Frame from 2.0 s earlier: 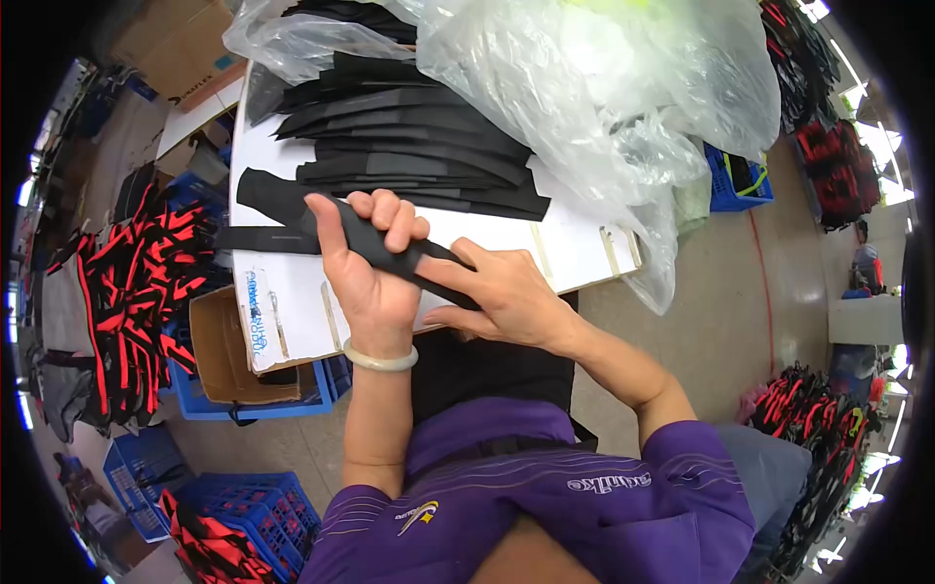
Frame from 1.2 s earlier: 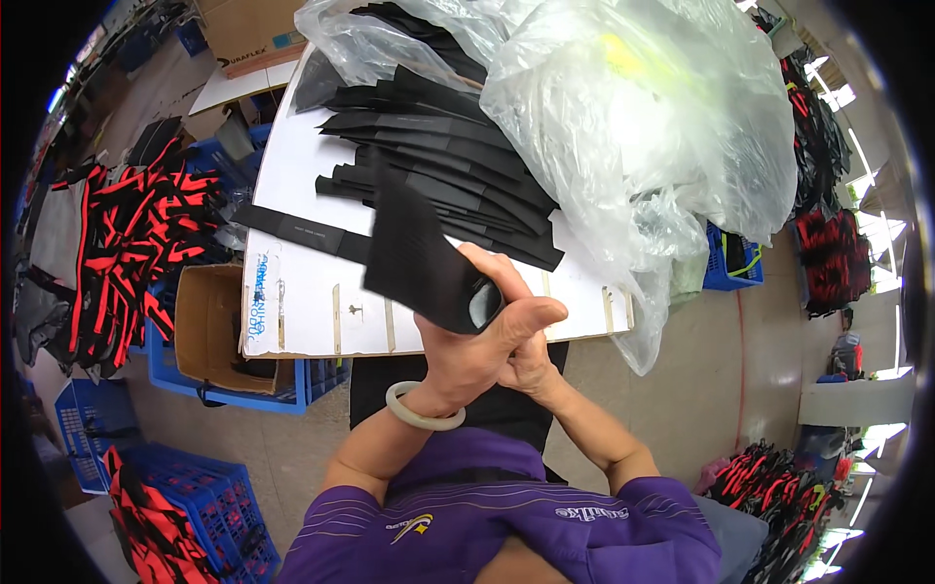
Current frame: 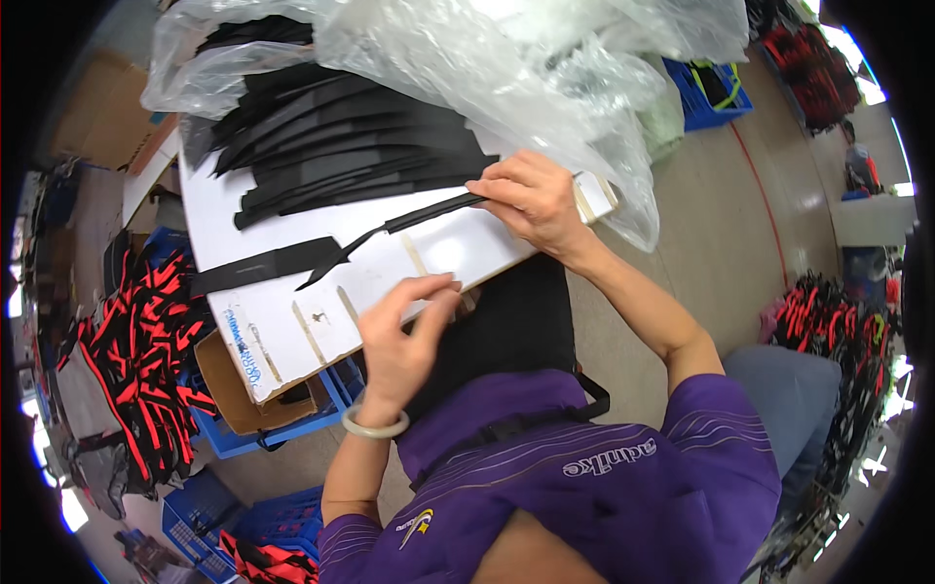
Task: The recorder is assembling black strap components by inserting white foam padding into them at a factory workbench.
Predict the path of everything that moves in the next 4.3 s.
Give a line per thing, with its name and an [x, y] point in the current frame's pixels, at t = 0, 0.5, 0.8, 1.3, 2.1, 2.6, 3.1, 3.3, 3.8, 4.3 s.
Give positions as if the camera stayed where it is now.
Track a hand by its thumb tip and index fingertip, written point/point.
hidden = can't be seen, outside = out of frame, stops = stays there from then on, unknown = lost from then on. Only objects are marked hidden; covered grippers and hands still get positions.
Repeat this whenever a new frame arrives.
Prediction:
black fabric strap: [409, 220] [474, 236] [482, 235] [479, 238] [465, 245] [475, 241] [470, 241] [463, 255] stops
left hand: [448, 292]/[443, 267] [484, 293]/[489, 239] [492, 292]/[497, 242] [494, 287]/[494, 241] [497, 281]/[500, 239] [500, 280]/[501, 237] [489, 278]/[489, 245] [497, 286]/[497, 244] [519, 269]/[513, 233] [524, 272]/[517, 238]
right hand: [481, 206]/[477, 189] [544, 253]/[536, 220] [545, 250]/[542, 221] [543, 249]/[539, 223] [546, 246]/[540, 223] [573, 218]/[568, 194] [532, 197]/[527, 188] [449, 261]/[437, 242] [394, 298]/[378, 280] [382, 301]/[386, 287]

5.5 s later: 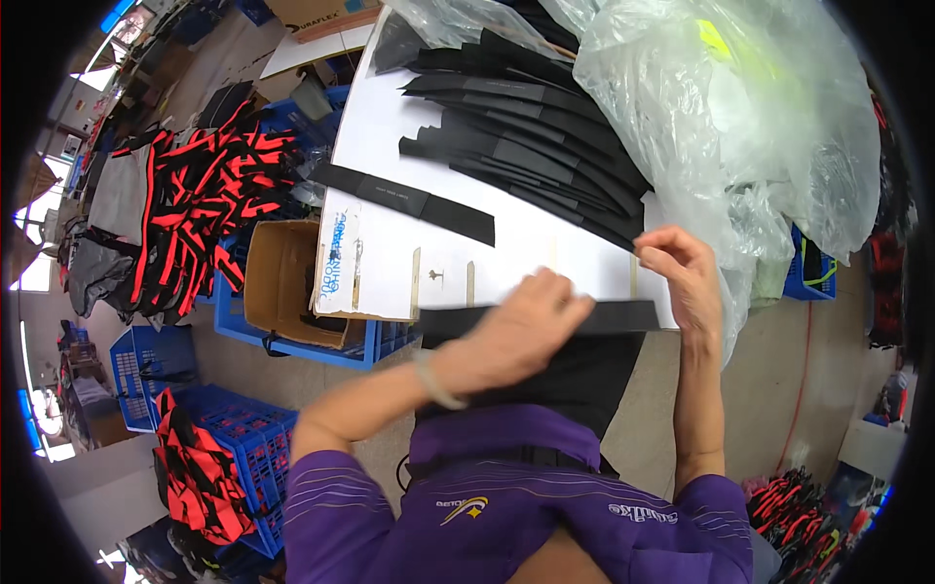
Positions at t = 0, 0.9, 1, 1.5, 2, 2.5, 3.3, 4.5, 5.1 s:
black fabric strap: [538, 318] [396, 199] stops
black fabric strap: [544, 203] [509, 167] [484, 176] [505, 207] [527, 195] [533, 180] [570, 182] [560, 179] [495, 205]
white foam padding strip: hidden hidden hidden hidden hidden hidden hidden [653, 188] [582, 211]
left hand: [542, 322]/[584, 296] [492, 195]/[496, 170] [502, 176]/[516, 158] [539, 201]/[557, 189] [551, 171]/[572, 189] [544, 137]/[570, 155] [562, 116]/[600, 131] [647, 193]/[635, 158] [583, 225]/[581, 187]
right hand: [644, 252]/[640, 245] [517, 182]/[522, 175] [518, 207]/[527, 196] [576, 277]/[588, 275] [583, 264]/[587, 258] [590, 251]/[613, 228] [607, 247]/[641, 213] [675, 218]/[693, 217] [601, 243]/[612, 224]

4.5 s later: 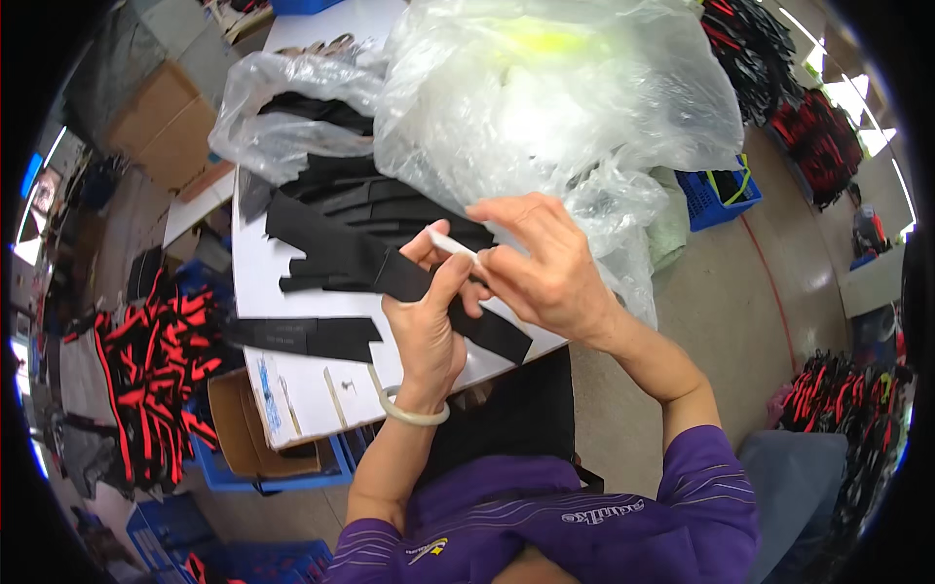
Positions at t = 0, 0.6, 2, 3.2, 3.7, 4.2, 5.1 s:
black fabric strap: [397, 274] [346, 327] [374, 336] [364, 345] [359, 341] stops
white foam padding strip: [457, 250] [402, 304] [434, 349] [401, 355] [407, 358] [392, 361] hidden
left hand: [452, 259]/[439, 229] [405, 317]/[398, 283] [304, 296]/[347, 318] [283, 297]/[323, 321] [294, 304]/[337, 325] [295, 298]/[331, 326] [298, 294]/[329, 318]
right hand: [489, 264]/[503, 255] [430, 322]/[428, 304] [428, 359]/[446, 344] [427, 372]/[426, 354] [413, 367]/[412, 360] [407, 363]/[403, 354] [424, 372]/[396, 357]

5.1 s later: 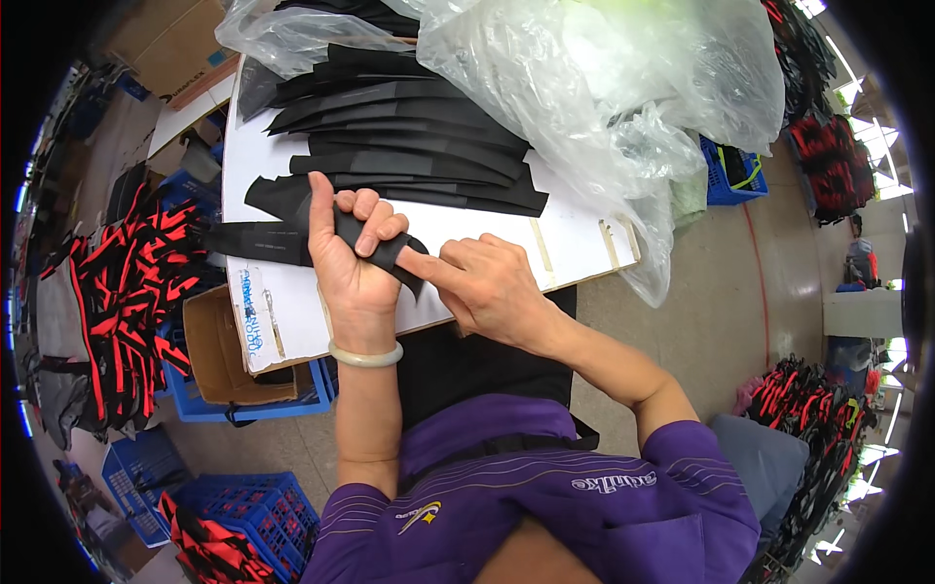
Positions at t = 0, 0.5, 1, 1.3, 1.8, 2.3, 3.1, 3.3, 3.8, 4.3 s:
black fabric strap: [365, 242] [370, 241] [327, 241] [360, 271] [434, 224] [528, 270] [533, 263] [536, 264] [537, 262] [518, 268]
left hand: [306, 179]/[340, 210] [295, 179]/[330, 217] [420, 221]/[417, 245] [491, 257]/[462, 269] [437, 221]/[472, 212] [493, 278]/[496, 261] [517, 310]/[530, 265] [511, 311]/[525, 267] [513, 310]/[532, 263] [516, 308]/[532, 262]
right hand: [440, 285]/[413, 263] [445, 285]/[411, 263] [464, 291]/[451, 281] [470, 302]/[466, 295] [518, 251]/[517, 234] [540, 271]/[541, 259] [545, 305]/[542, 262] [546, 302]/[544, 260] [556, 292]/[556, 256] [559, 292]/[557, 256]

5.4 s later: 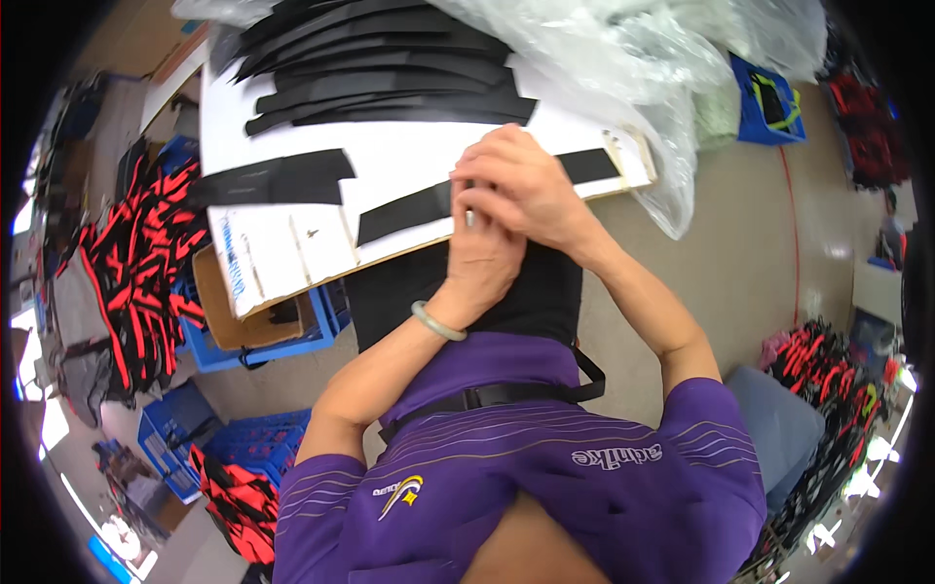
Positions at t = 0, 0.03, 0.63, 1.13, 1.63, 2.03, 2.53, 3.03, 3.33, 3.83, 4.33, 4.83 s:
black fabric strap: [489, 187] [487, 189] [472, 193] [486, 188] [379, 222] [255, 187] stops
black fabric strap: hidden hidden [395, 114] [395, 114] [391, 119] [370, 113] [340, 153] [359, 123] [389, 101] [348, 133] [365, 150] [354, 174]
left hand: [508, 227]/[513, 183] [515, 227]/[517, 184] [526, 227]/[528, 184] [522, 230]/[519, 181] [377, 231]/[407, 197] [283, 200]/[277, 168] [342, 140]/[365, 118] [336, 92]/[372, 94] [326, 63]/[369, 47] [284, 73]/[327, 105] [314, 91]/[343, 127] [335, 124]/[350, 150]
right hand: [474, 198]/[466, 171] [448, 206]/[439, 180] [390, 223]/[395, 213] [377, 223]/[380, 213] [426, 108]/[425, 100] [387, 80]/[391, 74] [407, 175]/[432, 168] [436, 163]/[441, 140] [432, 146]/[456, 93] outside outside outside

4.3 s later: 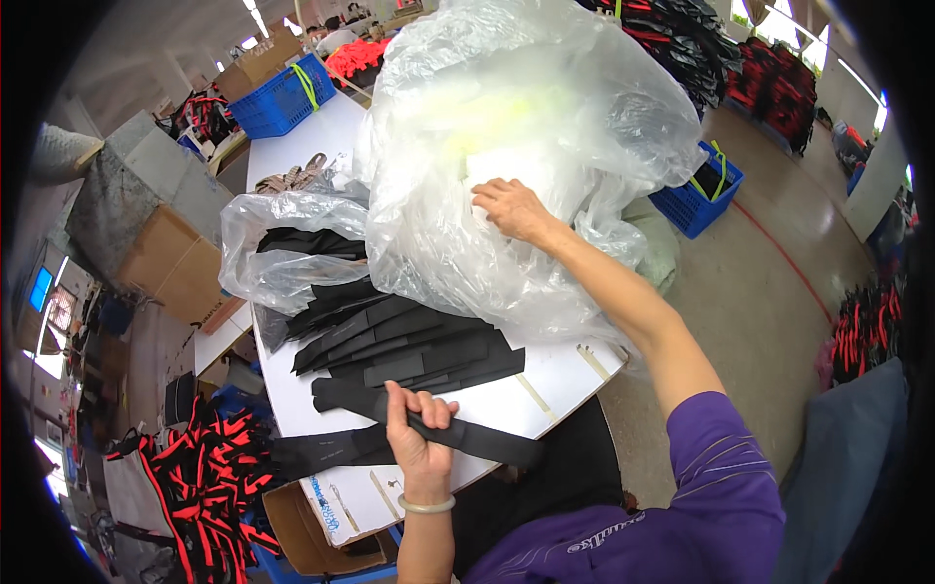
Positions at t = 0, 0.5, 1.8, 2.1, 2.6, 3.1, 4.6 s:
black fabric strap: [424, 420] [420, 438] [421, 453] [423, 451] [404, 448] [415, 445] [418, 445]
white foam padding strip: hidden [514, 178] [440, 441] [464, 452] [447, 451] hidden hidden
left hand: [380, 387]/[408, 412] [402, 410]/[416, 427] [352, 420]/[385, 428] [347, 417]/[379, 428] [331, 420]/[359, 428] [345, 415]/[374, 424] [398, 447]/[450, 440]
right hand: [496, 215]/[487, 211] [502, 182]/[499, 183] [457, 447]/[463, 433] [465, 455]/[473, 445] [478, 458]/[483, 443] [446, 462]/[445, 451] [517, 477]/[511, 454]

